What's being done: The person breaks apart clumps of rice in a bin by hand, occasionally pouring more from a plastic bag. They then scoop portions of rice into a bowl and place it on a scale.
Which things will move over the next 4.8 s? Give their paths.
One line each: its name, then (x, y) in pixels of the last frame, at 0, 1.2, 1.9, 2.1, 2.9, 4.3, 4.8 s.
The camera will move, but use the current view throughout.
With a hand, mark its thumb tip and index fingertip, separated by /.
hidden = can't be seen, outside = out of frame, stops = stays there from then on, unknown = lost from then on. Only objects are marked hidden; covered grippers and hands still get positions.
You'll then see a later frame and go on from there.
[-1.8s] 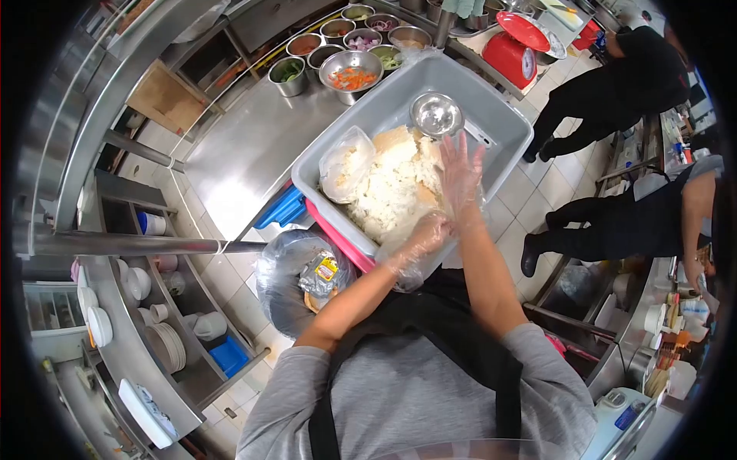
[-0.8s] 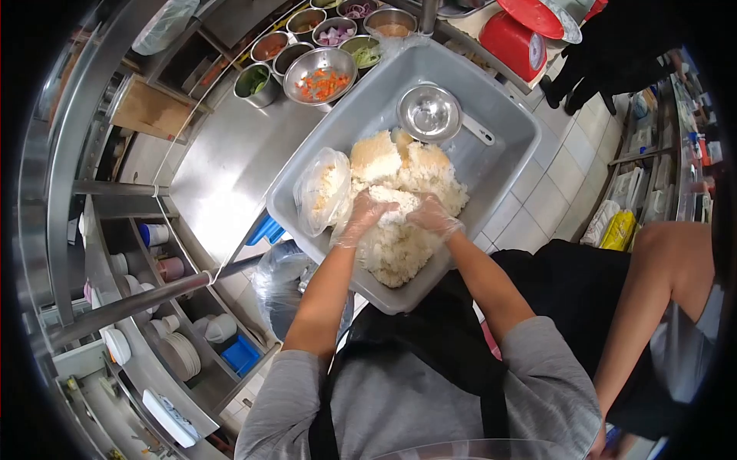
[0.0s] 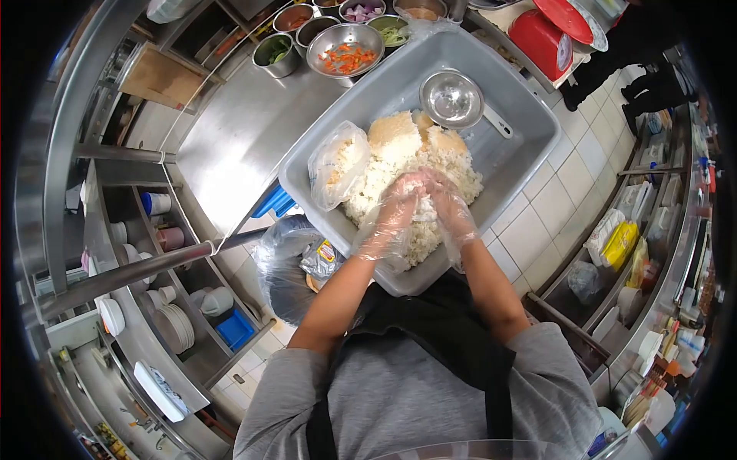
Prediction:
pile of cooked white rice: (415, 200) (398, 203) (386, 211) (395, 200) (412, 212) (418, 198) (408, 194)
left hand: (423, 190)/(421, 180) (390, 194)/(381, 186) (422, 210)/(410, 183) (414, 203)/(410, 185) (403, 202)/(391, 183) (388, 215)/(361, 183) (428, 197)/(391, 181)
right hand: (427, 178)/(424, 172) (404, 191)/(405, 166) (425, 189)/(415, 186) (426, 189)/(424, 178) (416, 203)/(427, 188) (468, 160)/(471, 167) (420, 163)/(410, 172)

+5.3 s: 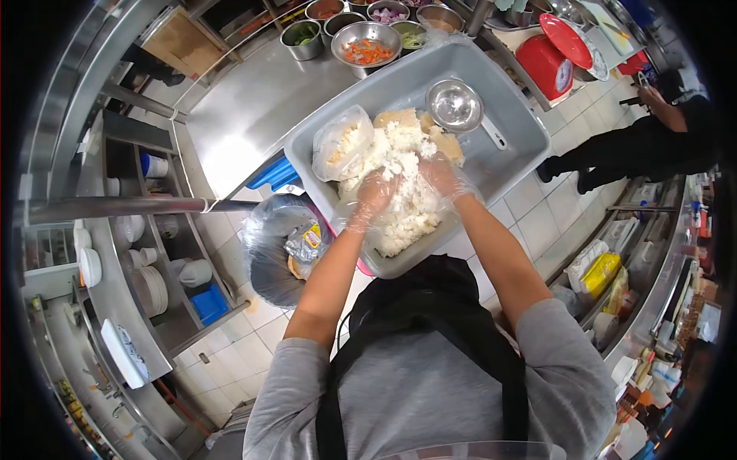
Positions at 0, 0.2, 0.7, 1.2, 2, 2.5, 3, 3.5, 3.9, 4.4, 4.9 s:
left hand: (404, 178)/(384, 171) (395, 185)/(381, 187) (422, 215)/(416, 205) (404, 205)/(394, 193) (426, 192)/(394, 161) (414, 193)/(396, 171) (414, 173)/(396, 165) (385, 171)/(382, 172) (386, 170)/(383, 165) (397, 183)/(375, 188) (400, 197)/(393, 195)
right hand: (412, 163)/(413, 153) (421, 170)/(426, 157) (416, 184)/(403, 166) (435, 177)/(430, 169) (402, 172)/(397, 169) (415, 186)/(407, 183) (408, 161)/(399, 162) (396, 168)/(399, 157) (415, 168)/(409, 154) (395, 194)/(391, 174) (423, 179)/(423, 155)

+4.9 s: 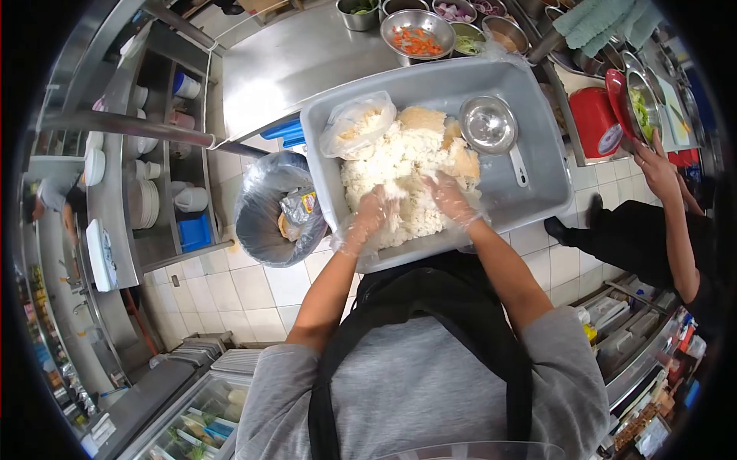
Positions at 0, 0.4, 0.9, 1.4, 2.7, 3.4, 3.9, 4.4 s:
clear plastic bag of rice: (358, 124) (358, 124) (361, 121) (359, 123) (364, 121) (419, 128) (448, 128) (409, 145)
pile of cooked white rice: (405, 184) (408, 185) (398, 207) stops
left hand: (396, 197)/(391, 192) (401, 199)/(389, 178) (355, 151)/(335, 112) (326, 125)/(328, 121) (342, 117)/(339, 115) (411, 52)/(422, 54) (457, 56)/(456, 47) (383, 212)/(375, 151)
right hand: (425, 188)/(435, 164) (444, 187)/(446, 172) (463, 173)/(480, 167) (446, 172)/(457, 160) (447, 200)/(452, 191) (477, 161)/(450, 145) (522, 190)/(488, 151) (500, 187)/(455, 164)

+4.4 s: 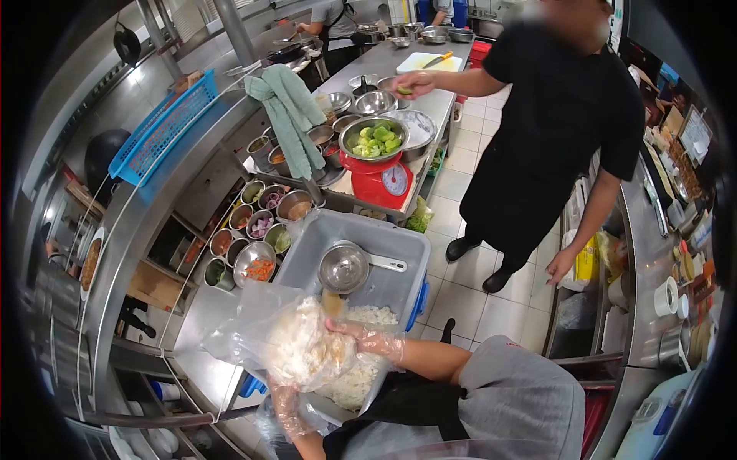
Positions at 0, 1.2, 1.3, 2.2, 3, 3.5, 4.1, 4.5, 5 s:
clear plastic bag of rice: (294, 339) (308, 322) (308, 322) (314, 325) (312, 333) (274, 336) (310, 333) (321, 337) (298, 344)
left hand: (299, 384)/(276, 359) (309, 366)/(279, 343) (309, 369)/(279, 343) (319, 367)/(288, 344) (325, 363)/(292, 356) (288, 369)/(267, 364) (267, 333)/(244, 322) (286, 335)/(262, 325) unknown
right hand: (328, 318)/(308, 330) (340, 306)/(322, 316) (339, 306)/(323, 316) (338, 303)/(321, 316) (338, 310)/(330, 314) (332, 327)/(308, 325) (335, 316)/(318, 322) (337, 302)/(320, 313) (323, 329)/(319, 327)

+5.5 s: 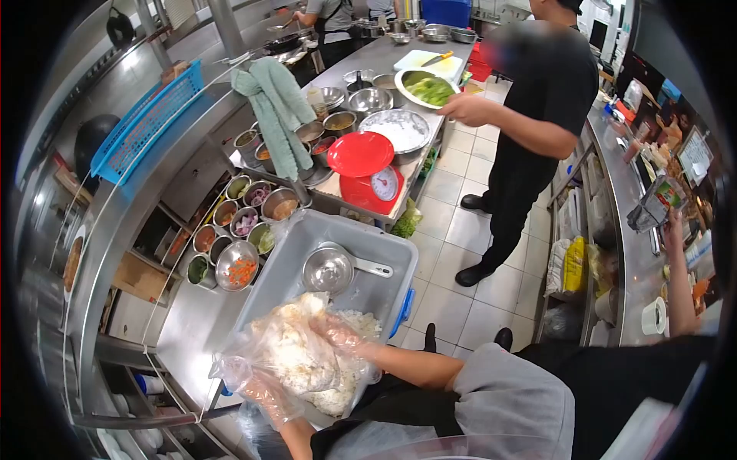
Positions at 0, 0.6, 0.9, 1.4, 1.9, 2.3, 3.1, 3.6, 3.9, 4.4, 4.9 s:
clear plastic bag of rice: (290, 352) (311, 355) (302, 350) (292, 350) (302, 359) (273, 360) (245, 358) (265, 349) stops
pile of cooked white rice: (344, 377) (344, 377) (344, 377) (344, 377) (344, 377) (344, 377) (344, 377) (344, 377) (294, 366) (280, 398) (256, 421)
right hand: (310, 323)/(305, 323) (332, 326)/(316, 327) (316, 322)/(305, 324) (314, 321)/(301, 315) (310, 313)/(300, 317) (315, 319)/(305, 328) (325, 296)/(318, 305) (321, 323)/(327, 323) (345, 369)/(334, 340) (335, 364)/(309, 345) (308, 354)/(306, 355)

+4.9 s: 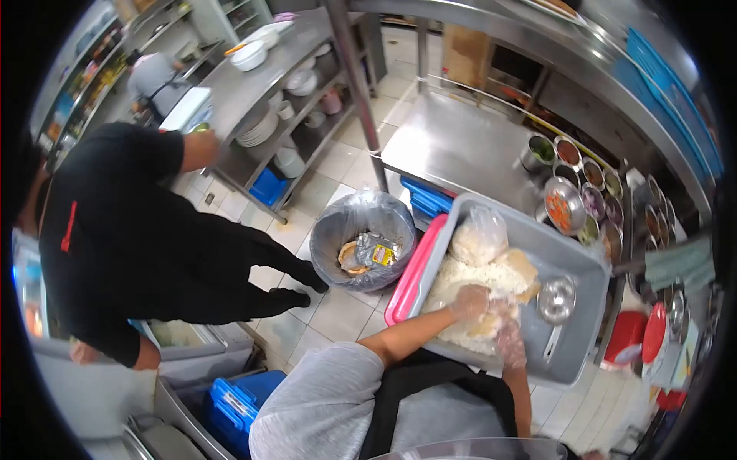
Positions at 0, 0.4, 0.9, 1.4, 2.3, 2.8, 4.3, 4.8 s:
left hand: (499, 302)/(488, 293) (491, 336)/(490, 290) (487, 307)/(488, 288) (489, 324)/(501, 291) (497, 298)/(493, 295) (490, 278)/(482, 289) (496, 312)/(498, 292) (475, 297)/(465, 276)
right hand: (506, 311)/(498, 302) (513, 304)/(504, 295) (494, 294)/(488, 287) (513, 299)/(503, 291) (508, 303)/(503, 294) (485, 307)/(489, 295) (493, 297)/(491, 292) (455, 330)/(456, 318)

